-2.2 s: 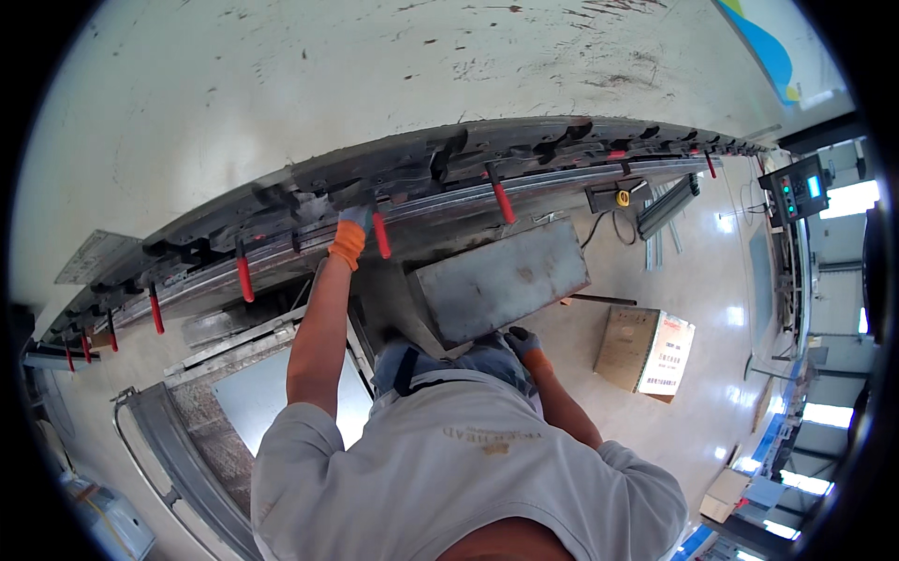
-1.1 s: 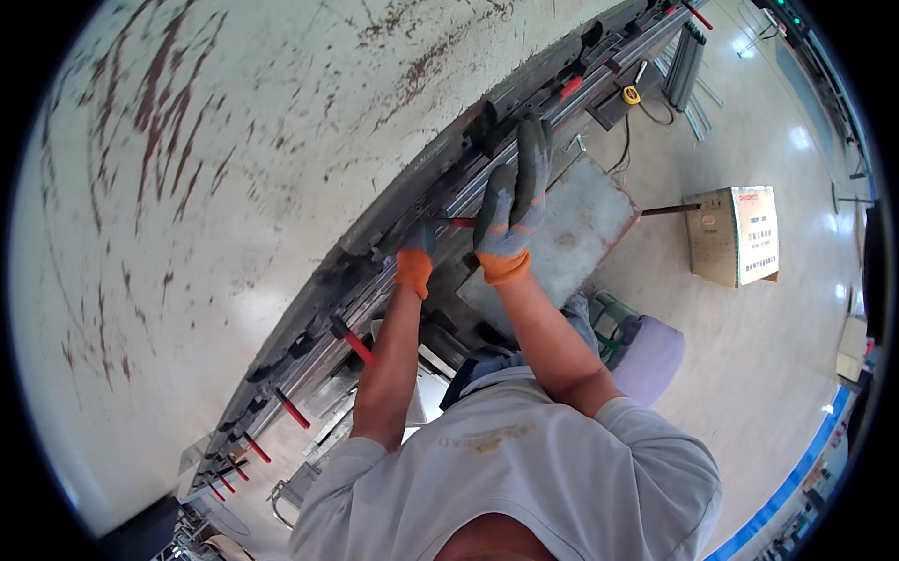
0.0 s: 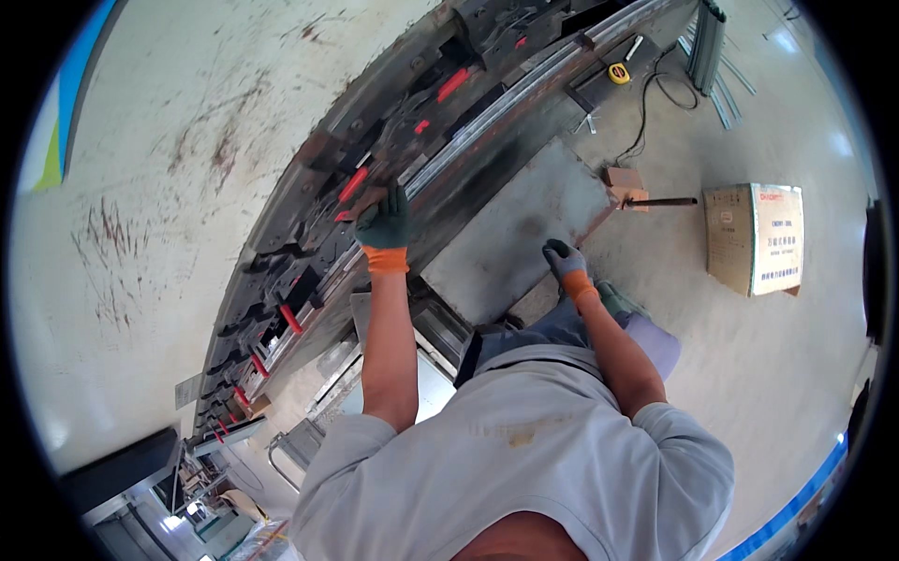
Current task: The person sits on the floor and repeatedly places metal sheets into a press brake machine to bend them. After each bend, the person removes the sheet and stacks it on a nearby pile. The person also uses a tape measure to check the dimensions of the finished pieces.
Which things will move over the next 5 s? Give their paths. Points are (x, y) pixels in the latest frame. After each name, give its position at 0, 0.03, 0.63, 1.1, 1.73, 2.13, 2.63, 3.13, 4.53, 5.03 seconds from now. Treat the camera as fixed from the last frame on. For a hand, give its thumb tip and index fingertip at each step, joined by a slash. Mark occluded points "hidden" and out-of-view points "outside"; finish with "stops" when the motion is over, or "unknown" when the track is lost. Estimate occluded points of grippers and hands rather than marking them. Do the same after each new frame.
perforated galvanized metal sheet: (426, 388) (426, 388) (426, 388) (426, 388) (426, 388) (426, 388) (426, 388) (426, 388) (436, 412) (476, 433)
left hand: (372, 210)/(369, 193) (372, 210)/(369, 193) (423, 223)/(407, 212) (474, 344)/(461, 333) (479, 383)/(470, 378) (475, 379)/(467, 374) (477, 373)/(469, 366) (522, 367)/(513, 364) (496, 401)/(473, 408) (537, 418)/(517, 417)
right hand: (543, 248)/(548, 240) (540, 243)/(544, 235) (443, 156)/(456, 133) (400, 192)/(410, 153) (376, 217)/(389, 181) (377, 214)/(392, 183) (403, 205)/(405, 167) (514, 85)/(530, 52) (552, 120)/(540, 97) (539, 400)/(511, 412)

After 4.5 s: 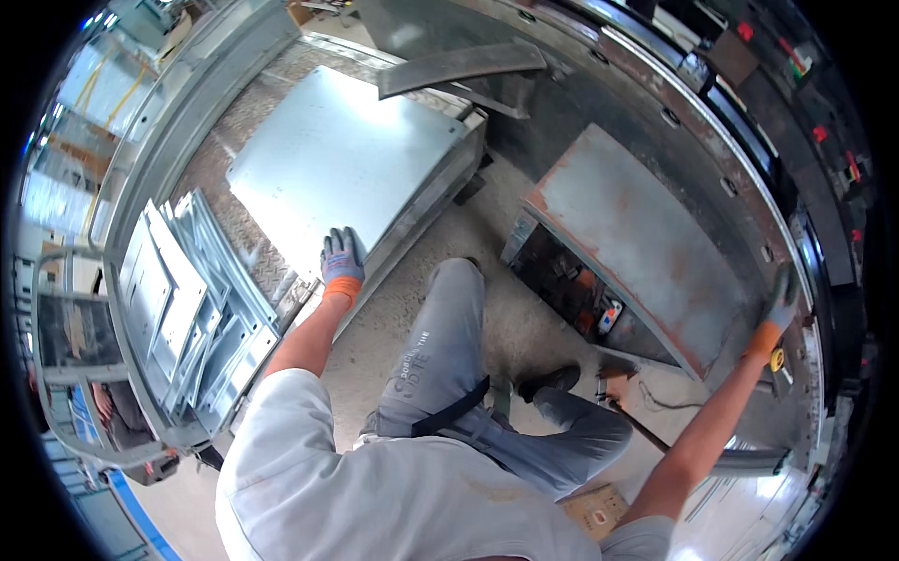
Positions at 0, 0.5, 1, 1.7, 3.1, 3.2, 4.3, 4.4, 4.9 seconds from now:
perforated galvanized metal sheet: (341, 165) (331, 214) (268, 200) (391, 114) (698, 324) (702, 330) (688, 319) (684, 313) (680, 308)
left hand: (359, 261)/(345, 226) (352, 328)/(351, 293) (254, 278)/(263, 270) (360, 254)/(390, 248) (509, 200)/(564, 224) (444, 269)/(523, 247) (495, 302)/(512, 299) (493, 297)/(512, 295) (485, 311)/(506, 295)
right hand: (784, 276)/(793, 263) (398, 325)/(376, 275) (331, 258)/(312, 231) (349, 216)/(387, 183) (651, 456)/(663, 445) (645, 451)/(663, 447) (648, 466)/(655, 454) (648, 457)/(655, 447) (634, 451)/(646, 447)

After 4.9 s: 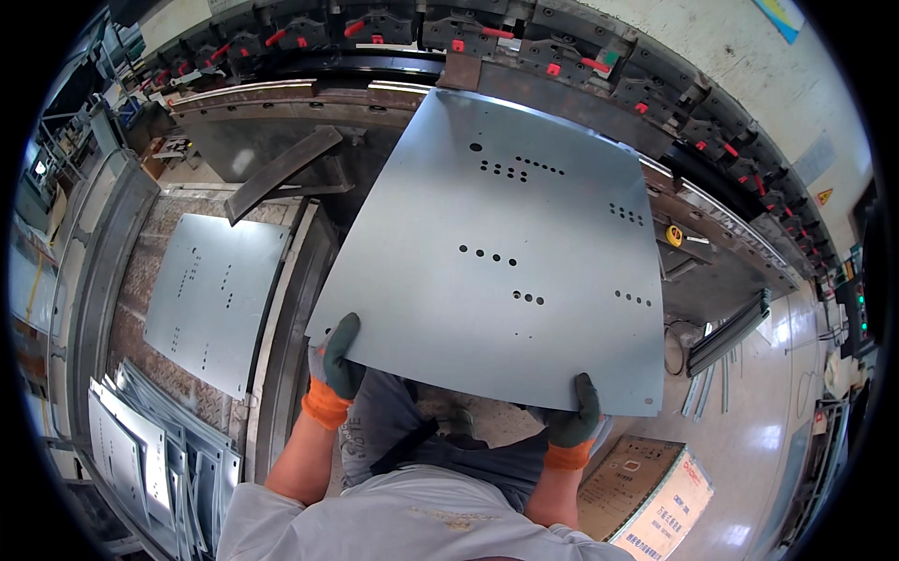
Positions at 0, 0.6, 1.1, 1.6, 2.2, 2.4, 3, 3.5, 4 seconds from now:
perforated galvanized metal sheet: (503, 250) (538, 233) (615, 83) (615, 103) (621, 104) (625, 120) (606, 278) (662, 376) (606, 332)
left hand: (349, 334)/(361, 317) (267, 282)/(335, 240) (240, 39)/(395, 49) (340, 67)/(385, 51) (388, 91)/(406, 69) (382, 75)/(392, 50) (384, 261)/(402, 245) (537, 274)/(579, 281) (435, 319)/(437, 285)
right hand: (566, 383)/(574, 373) (639, 414)/(620, 343) (633, 411)/(622, 360) (649, 386)/(642, 329) (620, 374)/(621, 323) (604, 371)/(614, 320) (471, 403)/(554, 354) (654, 489)/(661, 460) (649, 468)/(665, 436)

